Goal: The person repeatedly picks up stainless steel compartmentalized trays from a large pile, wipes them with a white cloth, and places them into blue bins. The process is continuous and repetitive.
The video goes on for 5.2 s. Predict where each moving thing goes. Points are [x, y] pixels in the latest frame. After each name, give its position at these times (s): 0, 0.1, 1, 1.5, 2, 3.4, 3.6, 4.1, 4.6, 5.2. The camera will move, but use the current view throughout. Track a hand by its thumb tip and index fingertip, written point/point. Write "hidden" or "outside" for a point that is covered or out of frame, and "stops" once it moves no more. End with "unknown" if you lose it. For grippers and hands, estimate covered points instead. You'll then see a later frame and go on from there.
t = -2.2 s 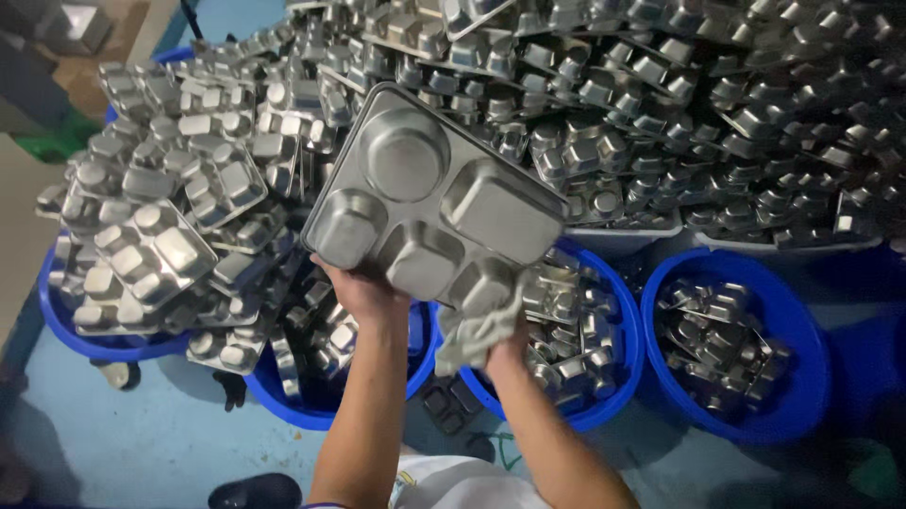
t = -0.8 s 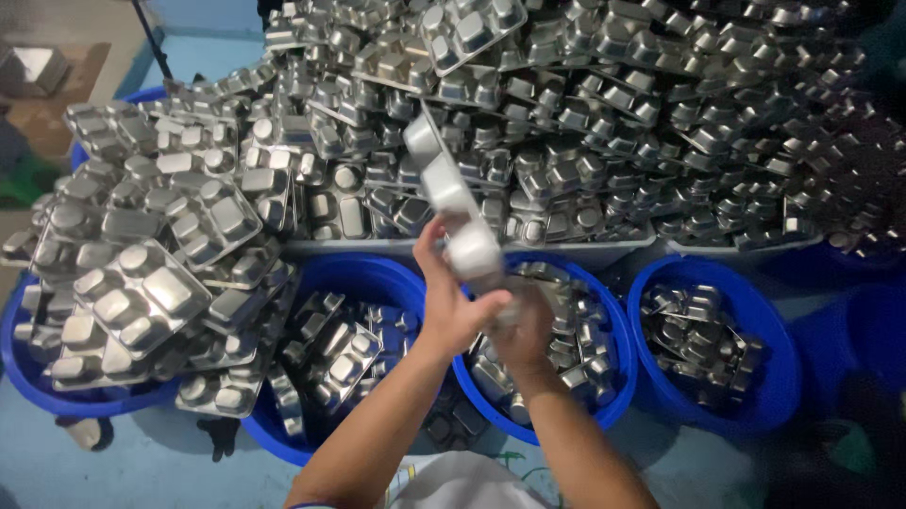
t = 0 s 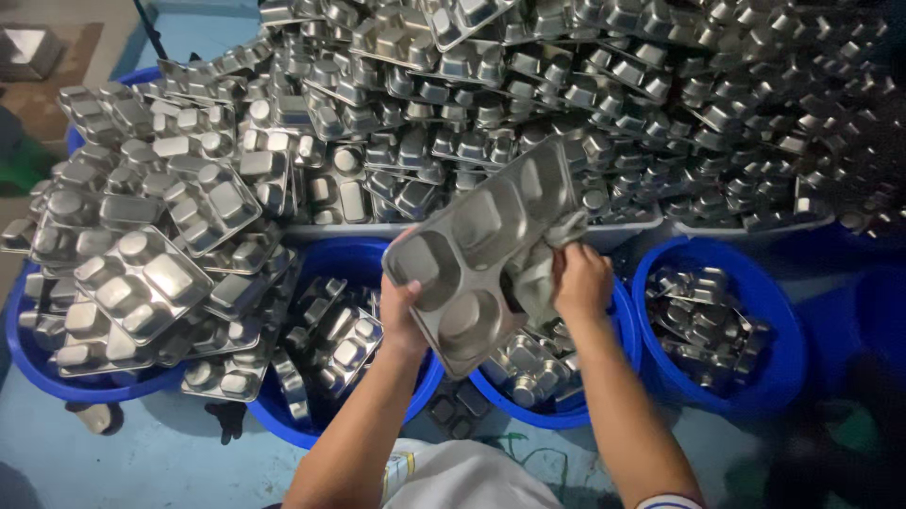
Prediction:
stainless steel compartment tray: [484, 254] [491, 253] [489, 294] [535, 301] [636, 401] hidden hidden hidden hidden hidden
stainless steel compartment tray: [399, 328] [399, 328] [399, 328] [399, 328] [399, 328] [399, 328] [399, 328] [399, 328] [405, 322] [430, 292]
white cloth: [545, 269] [534, 267] [476, 281] [457, 391] outside [593, 454] [531, 434] [446, 392] [480, 396] [445, 287]
left hand: [416, 281]/[418, 230] [416, 279]/[418, 229] [438, 296]/[449, 251] [449, 319]/[476, 263] [548, 304]/[579, 309] [549, 414]/[560, 417] [508, 422]/[510, 412] [406, 361]/[385, 357] [389, 322]/[393, 331] [424, 350]/[430, 352]
right hand: [545, 265]/[548, 253] [532, 278]/[536, 272] [458, 298]/[466, 273] [474, 358]/[473, 340] outside [635, 462]/[611, 445] [549, 434]/[539, 425] [450, 394]/[453, 385] [490, 400]/[491, 385] [441, 307]/[438, 299]

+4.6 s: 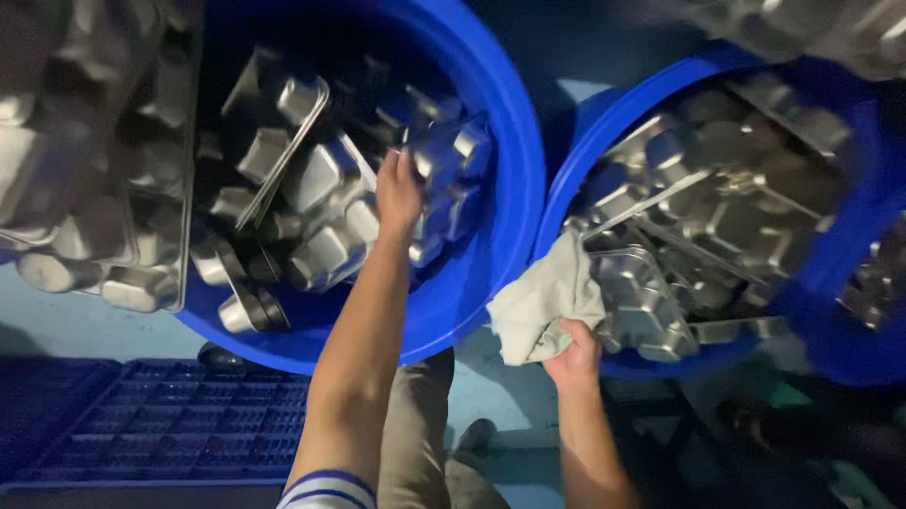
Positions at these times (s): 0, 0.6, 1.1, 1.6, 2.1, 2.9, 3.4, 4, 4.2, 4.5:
stainless steel compartment tray: [442, 184] [619, 470] hidden hidden hidden hidden hidden outside hidden hidden
white cloth: [546, 301] [615, 265] outside outside [632, 472] outside outside outside outside hidden
left hand: [406, 148]/[413, 159] [500, 387]/[512, 379] outside unknown
right hand: [563, 318]/[566, 283] [588, 342]/[574, 283] outside outside [904, 420]/[826, 344] outside outside outside outside unknown

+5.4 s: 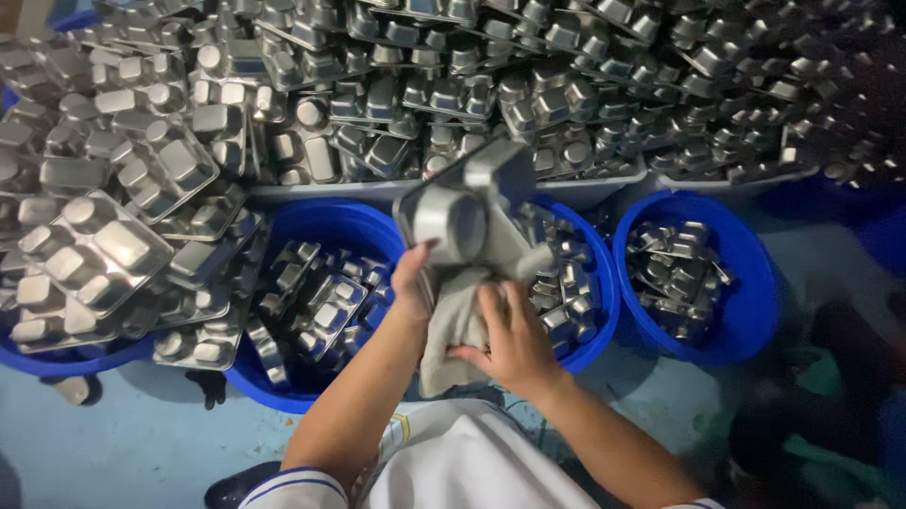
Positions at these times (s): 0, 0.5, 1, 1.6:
stainless steel compartment tray: [467, 240] [472, 250] [462, 249] [502, 277]
white cloth: [464, 322] [501, 293] [536, 246] [600, 244]
left hand: [415, 246]/[445, 230] [434, 289]/[462, 249] [393, 283]/[429, 231] [432, 336]/[451, 246]
right hand: [461, 351]/[483, 291] [496, 327]/[498, 248] [551, 276]/[548, 245] [618, 225]/[597, 214]

